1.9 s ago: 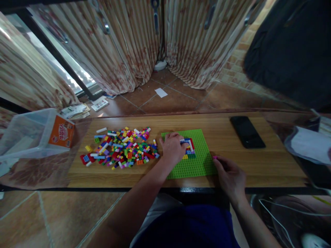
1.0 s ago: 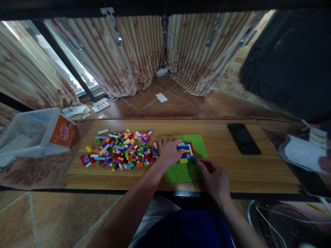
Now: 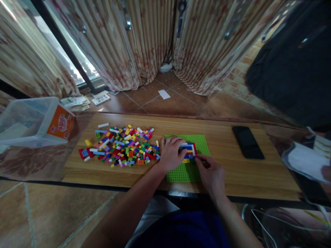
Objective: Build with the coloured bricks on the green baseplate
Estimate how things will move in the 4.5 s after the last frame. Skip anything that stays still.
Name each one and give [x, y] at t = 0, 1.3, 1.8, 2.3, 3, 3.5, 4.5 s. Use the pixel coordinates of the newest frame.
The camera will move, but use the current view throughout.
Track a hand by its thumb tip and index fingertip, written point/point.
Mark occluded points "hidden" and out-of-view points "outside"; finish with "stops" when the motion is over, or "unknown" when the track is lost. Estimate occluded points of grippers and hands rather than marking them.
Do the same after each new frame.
orange square brick: [141, 162] [141, 162] [141, 162] [141, 162] [152, 162] [194, 157] [191, 155]
left hand: [186, 150]/[186, 144] [149, 178]/[149, 180] [144, 174]/[147, 172] [141, 180]/[146, 182] [141, 180]/[146, 182] [144, 178]/[148, 180] [145, 177]/[148, 178]
right hand: [197, 158]/[196, 156] [176, 177]/[173, 173] [152, 161]/[151, 160] [145, 162]/[142, 162] [153, 165]/[149, 164] [195, 159]/[195, 156] [190, 156]/[199, 148]

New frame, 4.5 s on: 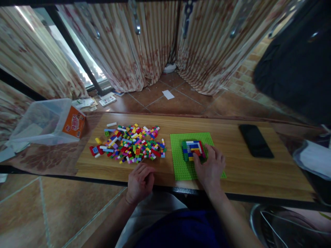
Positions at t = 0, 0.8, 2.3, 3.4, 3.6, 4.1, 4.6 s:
red brick: hidden hidden hidden [119, 154] [119, 154] [148, 156] [183, 156]
left hand: [152, 173]/[155, 174] [152, 172]/[156, 173] [152, 165]/[153, 162] [123, 152]/[119, 145] [122, 152]/[121, 146] [149, 159]/[150, 152] [185, 157]/[188, 158]
right hand: [196, 153]/[205, 145] [201, 149]/[206, 144] [224, 155]/[225, 151] [208, 164]/[211, 158] [208, 164]/[210, 159] [208, 162]/[210, 157] [209, 161]/[209, 156]

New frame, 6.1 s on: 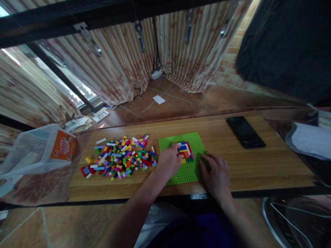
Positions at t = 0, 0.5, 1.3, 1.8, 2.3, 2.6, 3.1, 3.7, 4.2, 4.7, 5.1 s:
light blue brick: hidden hidden hidden hidden hidden hidden hidden [154, 199] [163, 184] [151, 168] [149, 171]
small lime green brick: hidden hidden hidden hidden hidden hidden hidden [151, 202] [157, 195] [146, 178] [160, 180]
left hand: [183, 156]/[181, 149] [181, 155]/[180, 152] [181, 155]/[180, 152] [192, 176]/[185, 159] [188, 183]/[183, 165] [137, 185]/[135, 175] [129, 179]/[130, 176] [154, 200]/[155, 200] [158, 195]/[157, 191] [148, 180]/[147, 176] [162, 185]/[159, 176]
right hand: [202, 162]/[201, 157] [201, 162]/[201, 157] [201, 163]/[201, 157] [201, 163]/[202, 157] [201, 164]/[203, 158] [202, 164]/[203, 158] [201, 164]/[202, 158] [153, 203]/[151, 195] [164, 186]/[163, 178] [154, 172]/[148, 166] [162, 184]/[156, 179]

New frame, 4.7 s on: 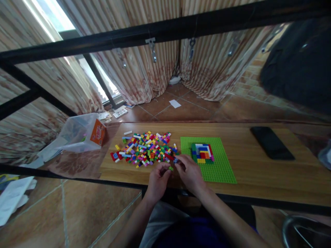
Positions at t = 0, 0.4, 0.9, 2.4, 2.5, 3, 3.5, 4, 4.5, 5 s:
light blue brick: [175, 161] [174, 163] [174, 163] [174, 163] [174, 163] [174, 163] [174, 163] [174, 163] [173, 164] [191, 154]
small lime green brick: [171, 169] [185, 171] [213, 161] [211, 158] [211, 158] [211, 159] hidden hidden hidden hidden
left hand: [173, 170]/[171, 167] [188, 176]/[184, 169] [193, 171]/[190, 167] [194, 174]/[192, 171] [194, 174]/[192, 171] [194, 174]/[192, 171] [182, 179]/[183, 177] [168, 169]/[170, 164] [172, 166]/[174, 165] [191, 156]/[194, 152]
right hand: [177, 164]/[173, 158] [187, 175]/[182, 170] [215, 164]/[211, 160] [211, 153]/[213, 156] [210, 153]/[213, 156] [211, 154]/[211, 155] [222, 152]/[218, 151] [223, 147]/[219, 147] stops

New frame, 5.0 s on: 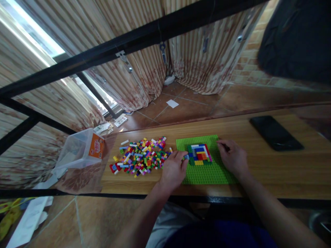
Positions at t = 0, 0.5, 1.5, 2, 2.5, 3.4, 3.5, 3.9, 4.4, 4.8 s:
light blue brick: [186, 157] [193, 151] stops
orange square brick: [148, 163] [148, 163] [148, 163] [148, 163] [148, 163] [148, 163] [148, 163] [150, 163] [147, 164] [172, 163]
left hand: [186, 160]/[189, 155] [193, 152]/[195, 149] [188, 149]/[188, 142] [192, 148]/[193, 146] [194, 148]/[194, 147] [151, 166]/[148, 160] [150, 165]/[146, 160] [151, 164]/[150, 160] [148, 164]/[147, 157] [171, 161]/[173, 159]

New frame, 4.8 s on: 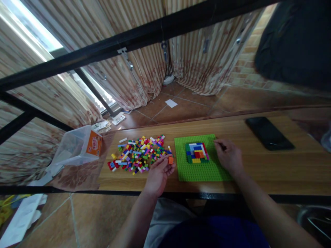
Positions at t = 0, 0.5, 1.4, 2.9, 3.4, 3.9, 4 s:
orange square brick: [171, 161] [189, 155] [193, 152] [192, 153] hidden hidden hidden
left hand: [170, 159]/[171, 157] [188, 156]/[190, 156] [191, 152]/[194, 152] [178, 153]/[183, 150] [200, 165]/[195, 152] [200, 165]/[195, 153] [198, 167]/[193, 154]

